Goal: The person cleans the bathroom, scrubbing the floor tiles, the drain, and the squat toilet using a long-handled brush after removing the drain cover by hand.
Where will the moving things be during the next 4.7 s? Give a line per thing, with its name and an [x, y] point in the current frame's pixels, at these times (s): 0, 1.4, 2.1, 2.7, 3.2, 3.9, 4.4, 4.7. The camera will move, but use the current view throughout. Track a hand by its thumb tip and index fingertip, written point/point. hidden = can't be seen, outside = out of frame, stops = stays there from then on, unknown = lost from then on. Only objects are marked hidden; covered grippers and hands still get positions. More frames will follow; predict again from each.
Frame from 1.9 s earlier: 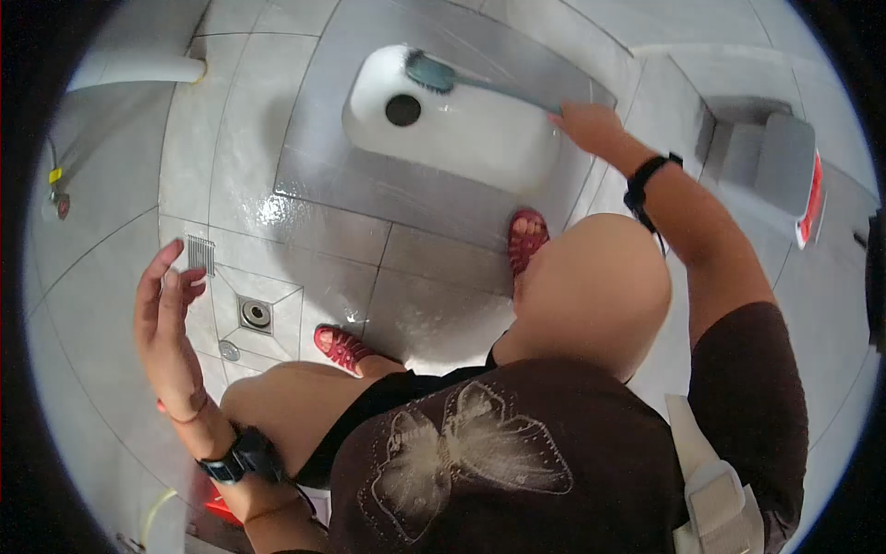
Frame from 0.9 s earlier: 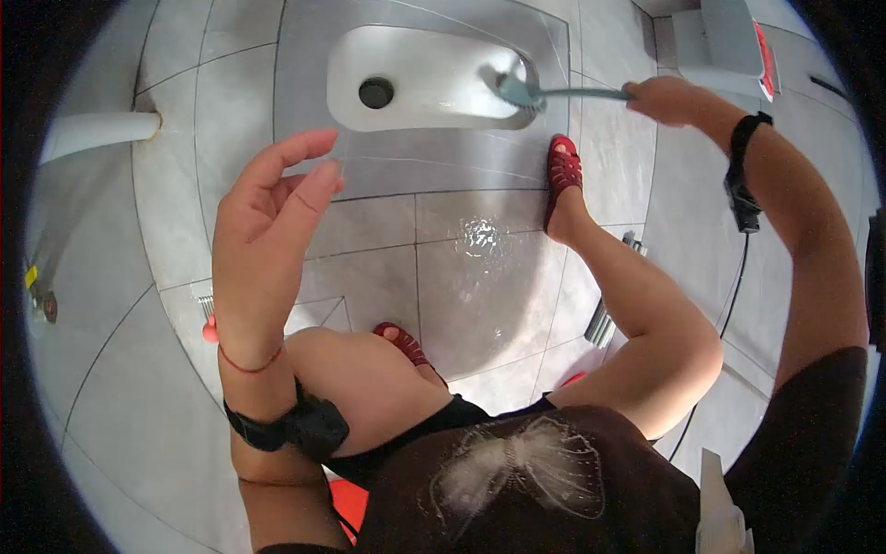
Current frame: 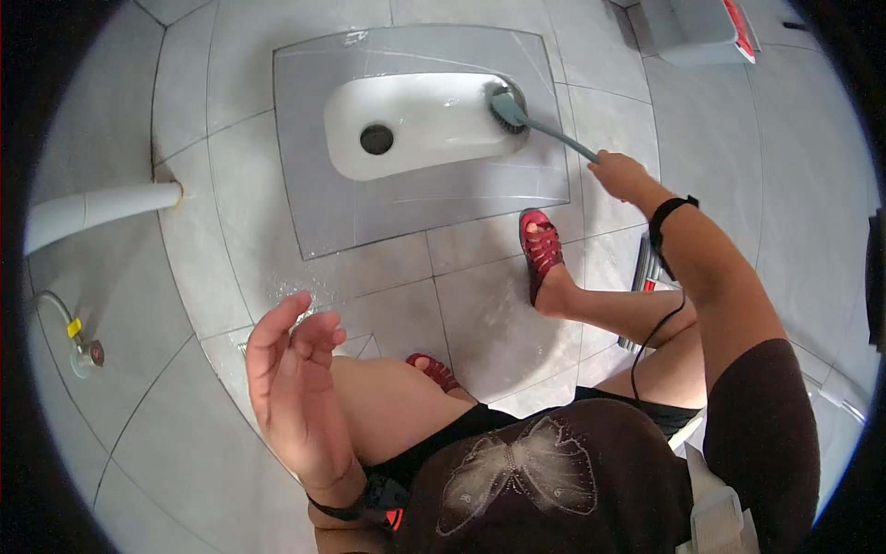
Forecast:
long-handled teal scrub brush: [558, 136] [353, 188] [438, 194] [525, 253] [542, 229] [663, 208] [635, 295] [644, 348]
left hand: [287, 358]/[285, 303] [372, 384]/[367, 333] [396, 392]/[390, 344] [541, 264]/[551, 242] [591, 275]/[592, 258] [600, 355]/[602, 327] [590, 431]/[584, 419] [559, 510]/[552, 493]
right hand: [576, 164]/[584, 169] [353, 192]/[357, 203] [476, 211]/[489, 212] [572, 294]/[577, 286] [567, 274]/[567, 274] [646, 230]/[645, 229] [636, 333]/[632, 314] [645, 385]/[644, 367]

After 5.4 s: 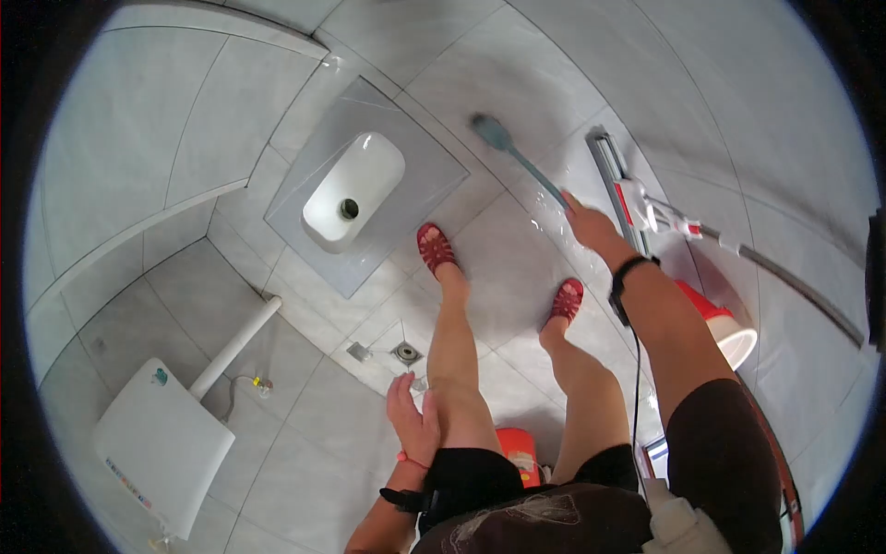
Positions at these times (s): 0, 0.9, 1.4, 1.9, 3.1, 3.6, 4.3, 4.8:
long-handled teal scrub brush: [537, 173] [545, 80] outside [379, 21] [403, 76] [292, 134] [303, 113] [302, 231]
left hand: [427, 392]/[410, 374] [354, 333]/[355, 321] [344, 319]/[345, 314] [348, 320]/[353, 316] [346, 349]/[363, 342] [337, 368]/[349, 356] [326, 352]/[344, 345] [327, 349]/[352, 342]
right hand: [567, 210]/[565, 191] [569, 112]/[574, 97] [426, 10]/[437, 15] [396, 33]/[411, 28] [427, 83]/[444, 68] [307, 129]/[323, 114] [311, 105]/[317, 87] [301, 219]/[311, 199]

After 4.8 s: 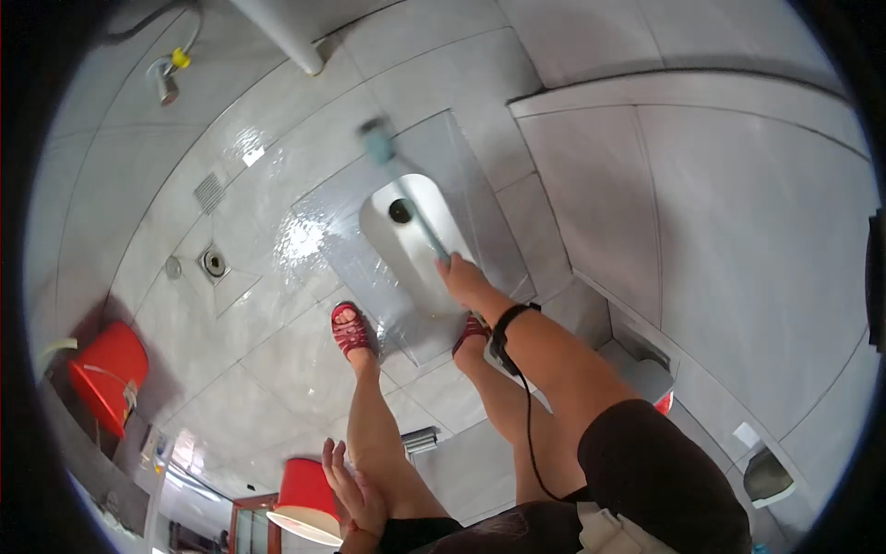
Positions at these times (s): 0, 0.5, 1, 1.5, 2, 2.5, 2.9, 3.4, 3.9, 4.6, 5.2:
long-handled teal scrub brush: [418, 217] [315, 238] [296, 259] [233, 273] [254, 261] [266, 237] [276, 212] [253, 260] [205, 245] [242, 264] [242, 269]
left hand: [356, 466]/[339, 442] [344, 475]/[327, 454] [312, 494]/[306, 477] [280, 490]/[280, 471] [275, 485]/[277, 469] [275, 481]/[280, 466] [275, 482]/[279, 466] [279, 483]/[281, 467] [283, 485]/[281, 470] [269, 489]/[269, 472] [281, 493]/[282, 476]
right hand: [441, 248]/[456, 255] [350, 269]/[372, 258] [320, 280]/[342, 268] [259, 294]/[281, 280] [272, 269]/[291, 247] [278, 246]/[298, 219] [293, 228]/[320, 206] [272, 270]/[290, 247] [222, 264]/[246, 249] [260, 273]/[280, 252] [257, 287]/[282, 272]

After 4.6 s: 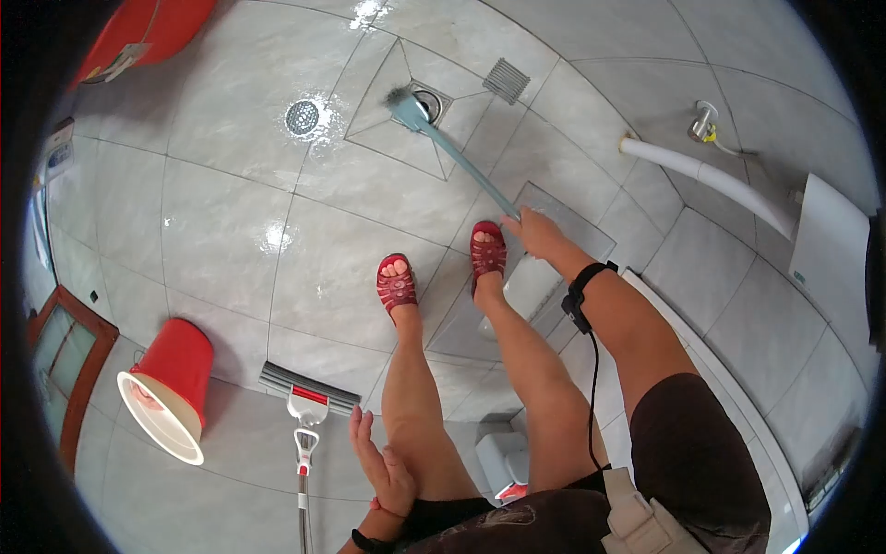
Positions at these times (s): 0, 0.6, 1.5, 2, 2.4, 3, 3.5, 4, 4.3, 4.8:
long-handled teal scrub brush: [473, 172] [471, 176] [422, 197] [554, 202] [540, 161] [570, 156] [561, 155] [480, 162] [548, 89] [295, 124]
square metal drain grate: [505, 80] [505, 80] [505, 80] [505, 80] [505, 80] [505, 80] [505, 80] [418, 131] [425, 144] [425, 144]
left hand: [386, 445]/[369, 415] [394, 452]/[377, 424] [401, 471]/[384, 455] [370, 463]/[355, 444] [392, 458]/[377, 440] [436, 423]/[414, 413] [441, 409]/[417, 402] [440, 415]/[418, 407] [433, 423]/[410, 415] [401, 445]/[371, 436]
right hand: [504, 215]/[523, 220] [482, 214]/[505, 231] [442, 226]/[479, 214] [564, 234]/[569, 245] [548, 173]/[548, 190] [596, 198]/[607, 202] [603, 191]/[609, 188] [538, 193]/[549, 188] [562, 128]/[572, 141] [322, 144]/[354, 149]

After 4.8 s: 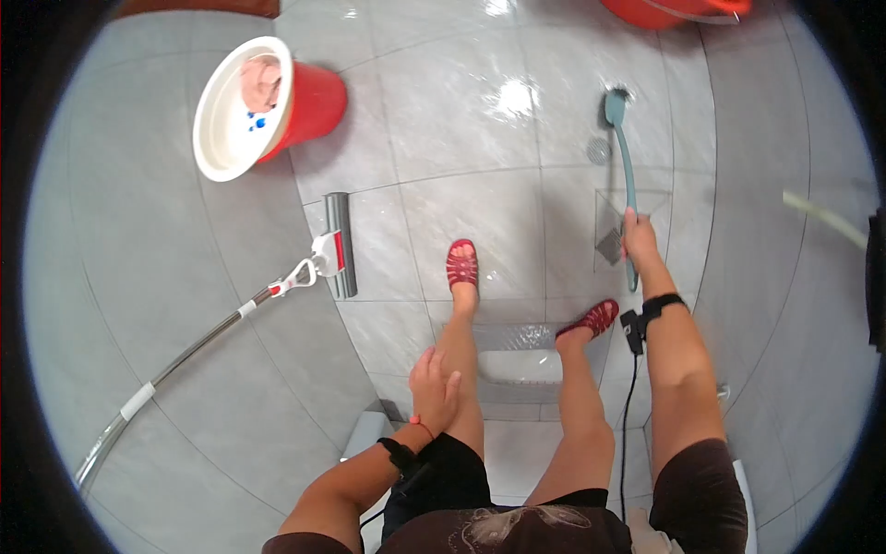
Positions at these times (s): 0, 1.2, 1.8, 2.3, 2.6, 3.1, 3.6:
long-handled teal scrub brush: [629, 180] [708, 320] [748, 201] outside outside outside outside
left hand: [455, 375]/[440, 349] [236, 286]/[234, 277] [189, 130]/[196, 137] [167, 123]/[176, 129] [184, 110]/[190, 116] [268, 14]/[271, 18] outside
right hand: [627, 209]/[625, 226] [701, 392]/[698, 386] [757, 297]/[745, 299] outside outside outside outside

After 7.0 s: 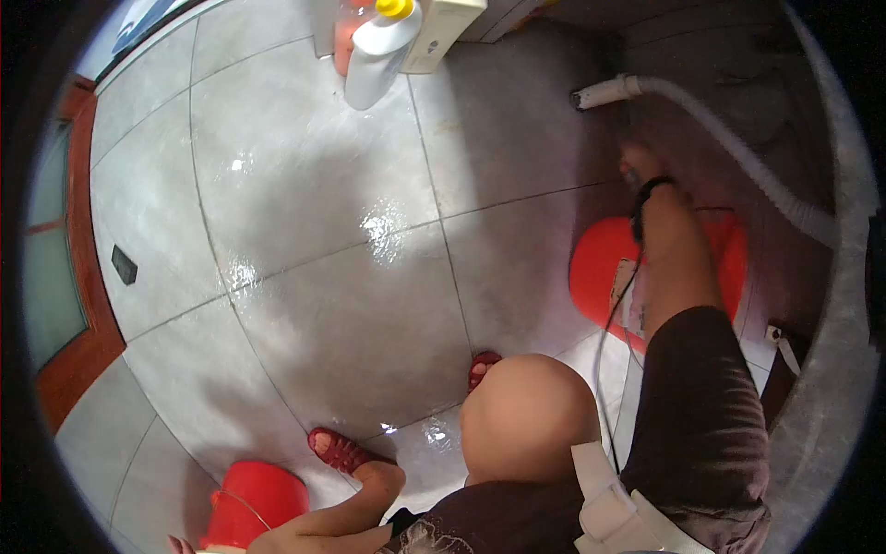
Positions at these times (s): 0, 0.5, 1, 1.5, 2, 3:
long-handled teal scrub brush: [630, 130] [642, 118] [599, 154] [537, 205] [566, 307] [538, 388]
right hand: [613, 150]/[615, 163] [630, 151]/[632, 147] unknown

